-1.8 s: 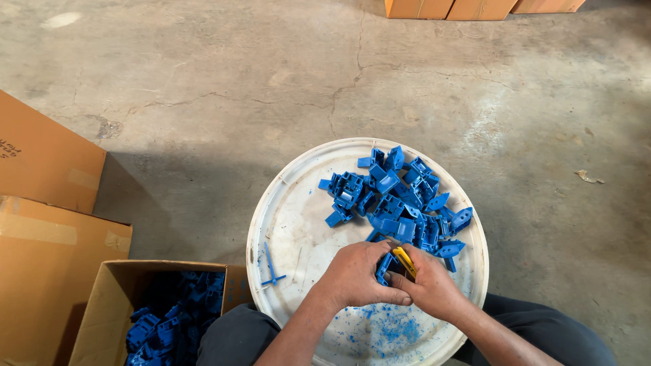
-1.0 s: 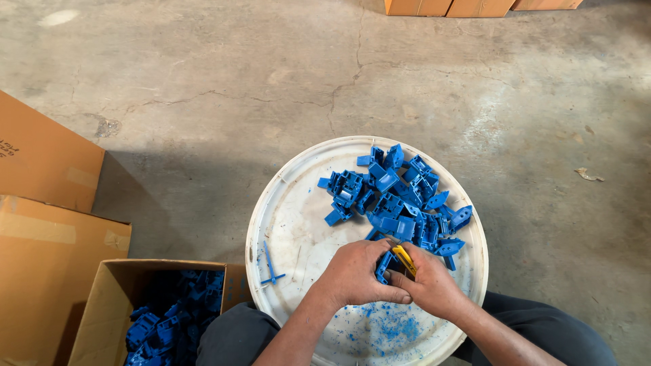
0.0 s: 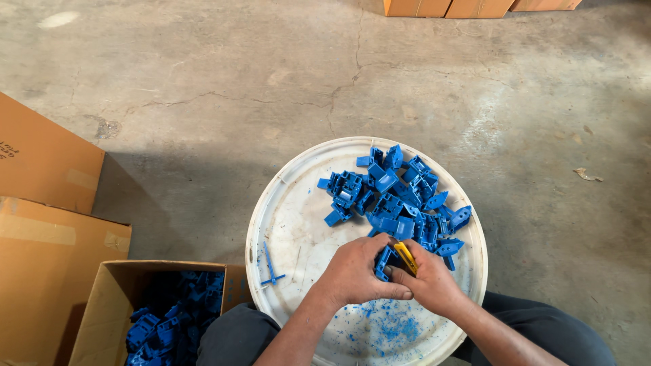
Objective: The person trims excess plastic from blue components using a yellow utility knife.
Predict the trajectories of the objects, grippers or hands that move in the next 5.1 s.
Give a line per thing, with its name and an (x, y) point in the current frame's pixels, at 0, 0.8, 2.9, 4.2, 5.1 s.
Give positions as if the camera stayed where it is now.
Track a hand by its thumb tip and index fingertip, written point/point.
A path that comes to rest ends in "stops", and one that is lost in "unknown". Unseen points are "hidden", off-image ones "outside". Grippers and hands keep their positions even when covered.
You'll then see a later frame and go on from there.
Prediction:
yellow utility knife: (406, 256) (406, 255) (506, 273) (485, 268) (480, 270)
blue plastic component: (384, 262) (384, 264) (469, 286) (456, 282) (453, 283)
left hand: (407, 300)/(393, 253) (405, 292)/(390, 234) outside (377, 311)/(362, 310) (379, 317)/(365, 316)
right hand: (388, 272)/(393, 253) (392, 276)/(391, 247) (482, 280)/(471, 265) (461, 277)/(456, 260) (457, 281)/(453, 260)

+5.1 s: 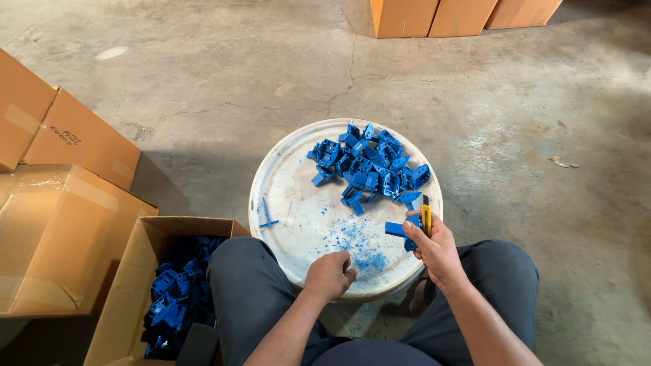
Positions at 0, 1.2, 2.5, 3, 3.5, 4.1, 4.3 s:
yellow utility knife: (426, 219) (423, 222) (419, 227) (415, 228) (406, 225) (390, 241) (369, 238)
blue plastic component: (407, 231) (405, 234) (402, 241) (399, 241) (385, 240) (331, 229) (330, 221)
left hand: (355, 272)/(343, 272) (358, 277)/(348, 275) (360, 258)/(348, 258) (365, 270)/(352, 267) (378, 239)/(370, 222) (318, 209)/(326, 214) (314, 207)/(323, 207)
right hand: (407, 224)/(408, 216) (404, 229)/(405, 221) (402, 234)/(401, 227) (398, 235)/(399, 227) (394, 228)/(389, 226) (390, 231)/(377, 226) (375, 243)/(367, 235)

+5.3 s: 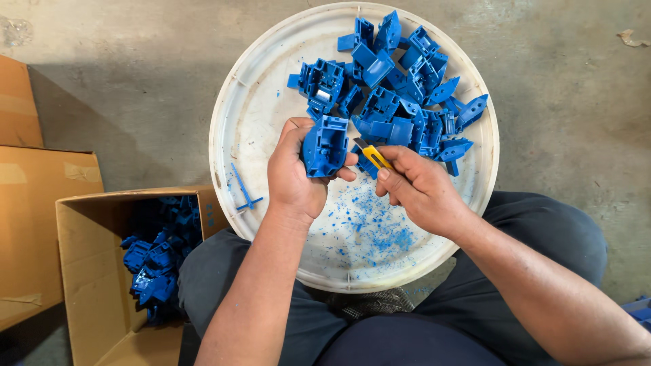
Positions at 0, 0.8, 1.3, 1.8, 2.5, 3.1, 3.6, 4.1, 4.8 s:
yellow utility knife: (376, 159) (367, 172) (354, 181) (372, 173) (367, 177) (390, 174) (387, 161) (385, 180) (413, 167)
blue plastic component: (325, 146) (341, 156) (338, 155) (337, 158) (341, 160) (338, 149) (357, 161) (367, 177) (370, 184)
left hand: (306, 128)/(318, 124) (327, 143)/(325, 128) (322, 143)/(321, 127) (321, 145)/(320, 126) (327, 147)/(325, 128) (336, 137)/(317, 113) (367, 161)/(358, 146) (383, 203)/(379, 125) (364, 154)/(365, 125)
right hand: (383, 172)/(371, 155) (371, 189)/(370, 175) (367, 199)/(361, 172) (376, 190)/(375, 169) (370, 190)/(372, 177) (391, 184)/(392, 168) (395, 171)/(384, 152) (373, 195)/(370, 175) (383, 179)/(391, 162)

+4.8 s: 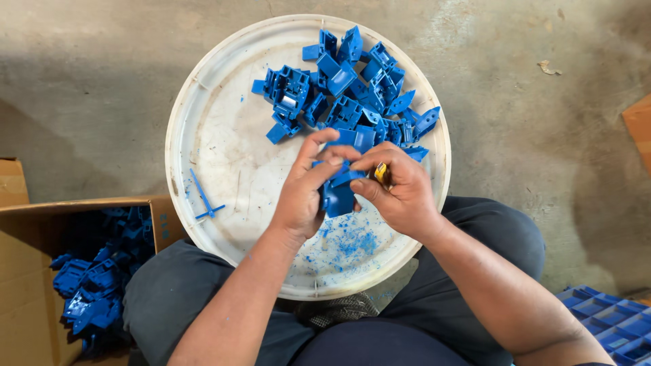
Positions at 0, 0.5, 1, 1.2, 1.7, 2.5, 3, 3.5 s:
yellow utility knife: (380, 172) (380, 198) (370, 178) (370, 177) (368, 179) (374, 174) (379, 176) (381, 170)
blue plastic component: (340, 189) (336, 191) (333, 193) (334, 193) (333, 194) (330, 190) (336, 194) (342, 169)
left hand: (334, 160)/(334, 132) (334, 169)/(336, 139) (335, 172)/(338, 140) (336, 171)/(337, 142) (334, 171)/(334, 143) (329, 169)/(329, 140) (339, 160)/(338, 148) (337, 150)/(334, 138)
right hand: (353, 184)/(360, 167) (351, 184)/(359, 173) (341, 198)/(362, 179) (341, 195)/(364, 182) (340, 191)/(360, 189) (356, 183)/(365, 182) (354, 188)/(360, 171) (363, 169)/(359, 163)

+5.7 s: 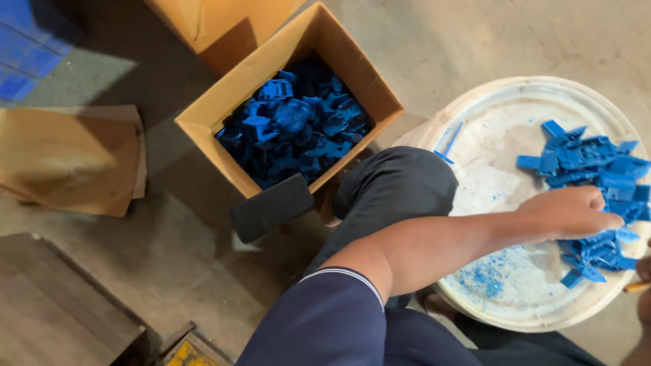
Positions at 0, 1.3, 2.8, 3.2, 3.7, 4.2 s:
yellow utility knife: hidden (569, 281) (614, 260) (591, 260) (596, 246) (584, 248)
blue plastic component: (583, 270) (577, 279) (644, 253) (611, 211) (614, 213) (582, 226)
left hand: (620, 224)/(594, 215) (584, 219)/(571, 213) (585, 240)/(598, 237) (565, 199)/(571, 193) (568, 207)/(575, 199) (574, 203)/(574, 198)

